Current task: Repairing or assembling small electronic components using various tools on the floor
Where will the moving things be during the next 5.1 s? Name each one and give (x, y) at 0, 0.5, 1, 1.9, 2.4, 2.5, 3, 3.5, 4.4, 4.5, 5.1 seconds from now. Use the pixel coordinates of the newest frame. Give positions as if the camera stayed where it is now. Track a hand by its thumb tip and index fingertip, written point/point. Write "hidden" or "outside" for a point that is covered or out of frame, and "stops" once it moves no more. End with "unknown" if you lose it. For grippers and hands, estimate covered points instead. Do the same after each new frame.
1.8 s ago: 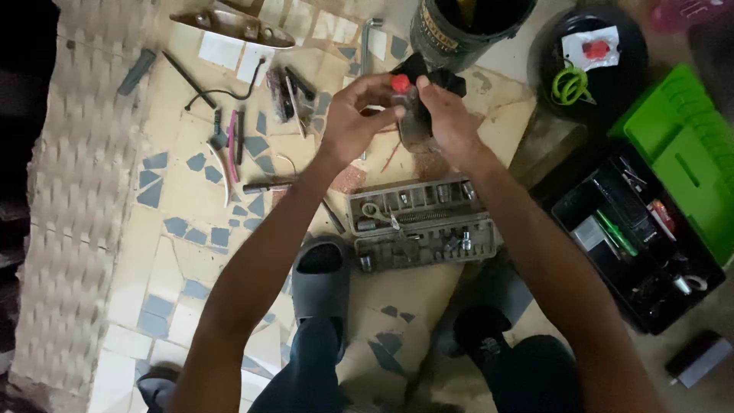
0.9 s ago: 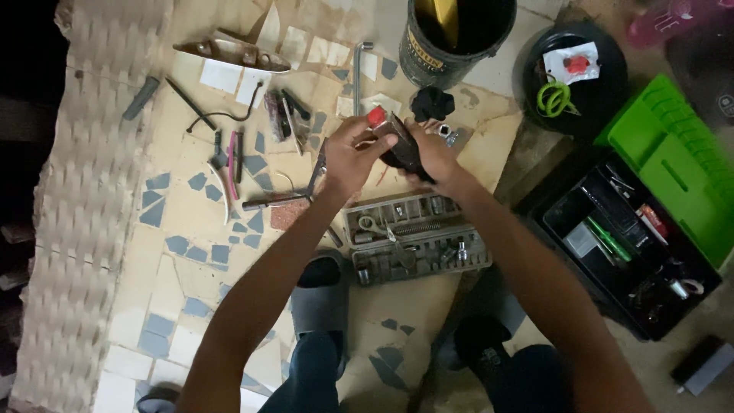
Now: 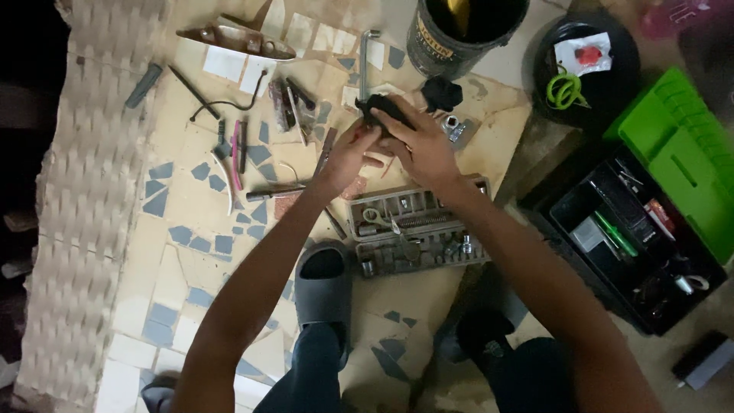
small clear bottle with red cap: (367, 128) (365, 118) (449, 74) (471, 27) hidden hidden hidden hidden hidden hidden hidden
black cloth: (384, 112) (410, 144) (422, 160) (422, 160) (422, 160) (422, 160) (426, 163) (456, 145) (472, 161) (470, 149) (470, 160)
left hand: (383, 127)/(378, 116) (358, 128)/(350, 124) (445, 80)/(440, 62) (460, 53)/(471, 22) (441, 131)/(440, 123) (426, 153)/(423, 141) (422, 167)/(432, 138) (454, 154)/(447, 146) (471, 154)/(471, 140) (468, 141)/(461, 132) (467, 154)/(465, 161)
right hand: (379, 133)/(368, 106) (411, 156)/(407, 134) (453, 82)/(457, 45) (483, 38)/(481, 8) (455, 137)/(455, 121) (441, 159)/(449, 142) (433, 172)/(443, 148) (474, 131)/(469, 124) (505, 144)/(508, 128) (479, 154)/(504, 118) (475, 158)/(492, 138)

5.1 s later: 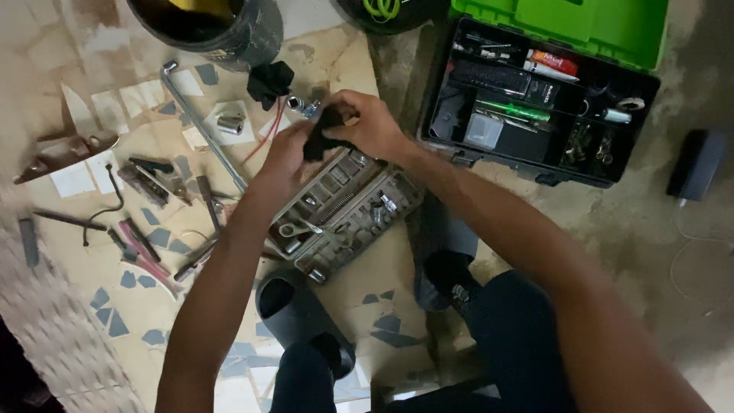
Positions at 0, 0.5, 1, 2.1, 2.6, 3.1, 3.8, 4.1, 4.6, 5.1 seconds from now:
black cloth: (325, 132) (330, 77) outside outside (285, 84) (321, 124) (389, 167) (404, 155) (430, 129) (354, 113)
white plastic packet with red part: hidden hidden outside outside (302, 55) (356, 98) (447, 163) (475, 147) (449, 109) (410, 148)
left hand: (319, 129)/(328, 132) (320, 74)/(323, 65) outside outside (295, 46)/(293, 53) (339, 102)/(330, 80) (420, 155)/(408, 144) (439, 146)/(417, 144) (439, 127)/(451, 113) (371, 114)/(370, 104)
right hand: (321, 131)/(324, 102) (358, 65)/(355, 53) outside outside (316, 48)/(320, 45) (352, 106)/(377, 60) (431, 154)/(433, 153) (453, 142)/(457, 139) (434, 125)/(426, 105) (408, 142)/(405, 123)

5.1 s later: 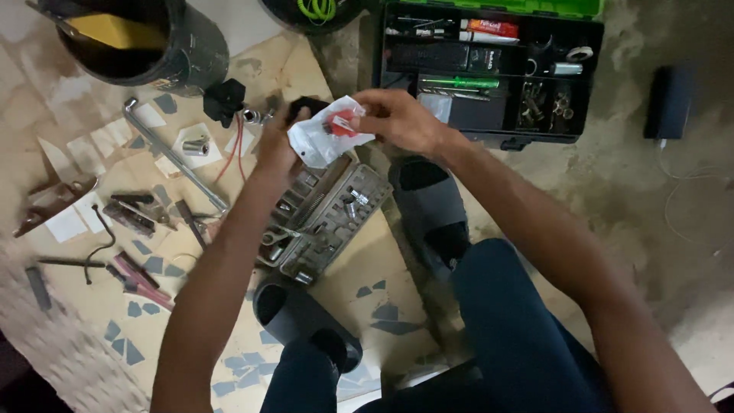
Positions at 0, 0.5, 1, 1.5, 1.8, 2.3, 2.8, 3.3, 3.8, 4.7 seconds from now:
black cloth: (303, 110) (295, 104) (339, 95) (389, 112) hidden hidden hidden hidden hidden (356, 128)
white plastic packet with red part: (330, 131) (340, 119) (348, 97) (488, 84) (487, 106) (480, 111) (482, 117) (478, 113) (476, 111) (465, 112)
left hand: (317, 108)/(317, 99) (282, 98)/(289, 91) (345, 130)/(359, 114) (399, 109)/(395, 104) (458, 100)/(469, 75) (460, 103)/(465, 97) (466, 104)/(460, 108) (455, 106)/(467, 92) (456, 114)/(452, 110) (356, 112)/(356, 103)
right hand: (349, 128)/(344, 111) (361, 111)/(365, 109) (365, 95)/(355, 95) (520, 81)/(517, 62) (518, 102)/(515, 93) (504, 112)/(494, 104) (502, 112)/(502, 107) (505, 111)/(505, 100) (495, 110)/(504, 103) (363, 130)/(347, 117)

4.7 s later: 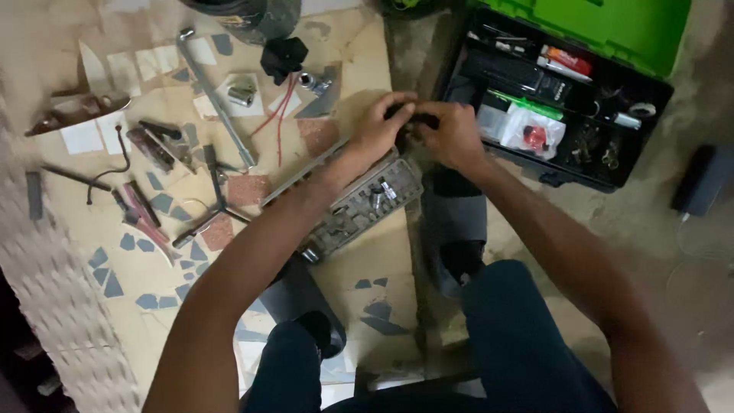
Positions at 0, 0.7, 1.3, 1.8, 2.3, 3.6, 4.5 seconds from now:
black cloth: (411, 117) (380, 74) (384, 24) (382, 22) (397, 50) (390, 187) (309, 230)
green coiled cord: outside outside outside outside outside (399, 170) (273, 257)
left hand: (414, 101)/(415, 93) (378, 40)/(374, 47) outside outside (407, 3)/(400, 8) (349, 154)/(338, 97) (275, 205)/(295, 191)
right hand: (419, 120)/(408, 103) (419, 12)/(421, 5) outside outside (420, 9)/(427, 2) (400, 125)/(378, 87) (277, 248)/(273, 254)

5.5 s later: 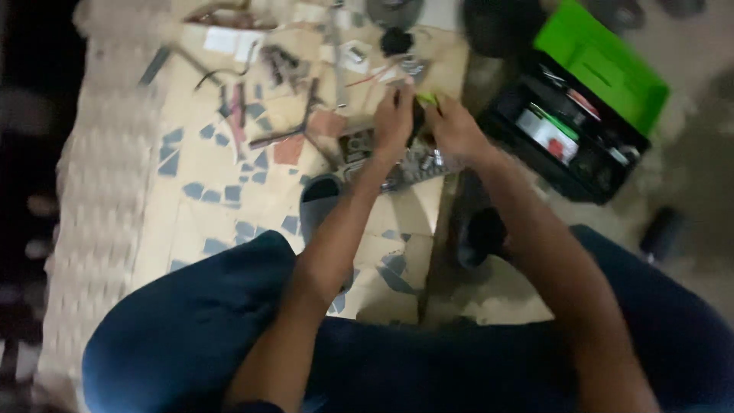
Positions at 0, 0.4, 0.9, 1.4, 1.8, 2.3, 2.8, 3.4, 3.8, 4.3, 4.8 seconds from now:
black cloth: (414, 117) (503, 130) (539, 147) (536, 131) (533, 119) (530, 101) (461, 29) (396, 29) (335, 85) (295, 112) (283, 126)
green coiled cord: (428, 101) (598, 60) (593, 126) (562, 143) (560, 144) stops
left hand: (412, 82)/(403, 85) (521, 109)/(529, 110) (555, 130)/(553, 130) (546, 146)/(561, 139) (542, 148)/(552, 137) (525, 97)/(528, 79) (439, 3)/(421, 10) (335, 46)/(334, 48) (290, 106)/(292, 109) (262, 145)/(265, 142) (261, 134)/(265, 137)
right hand: (428, 106)/(430, 87) (608, 57)/(606, 47) (596, 125)/(590, 130) (559, 148)/(567, 138) (558, 146)/(566, 147) (530, 121)/(528, 99) (464, 22)/outside (403, 26)/(396, 7) (328, 90)/(336, 90) (290, 119)/(297, 113) (290, 133)/(281, 117)

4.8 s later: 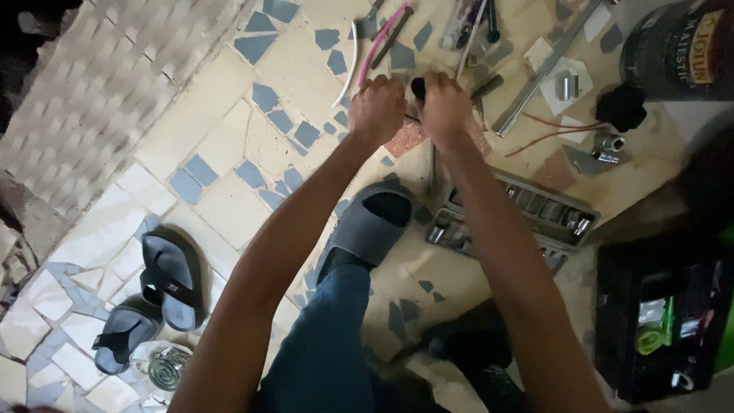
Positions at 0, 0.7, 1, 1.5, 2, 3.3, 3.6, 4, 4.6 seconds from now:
black cloth: (420, 88) (423, 60) (443, 50) (608, 75) outside (490, 10) outside outside outside
thin dark red stick: (392, 37) (392, 37) (403, 22) (578, 49) outside hidden hidden hidden hidden
left hand: (395, 94)/(395, 97) (369, 35)/(372, 31) (390, 40)/(393, 34) (576, 47)/(582, 42) outside (439, 25)/(444, 16) outside outside outside
right hand: (419, 101)/(427, 79) (412, 59)/(426, 51) (428, 46)/(433, 18) (593, 56)/(587, 68) outside (475, 5)/outside outside outside outside

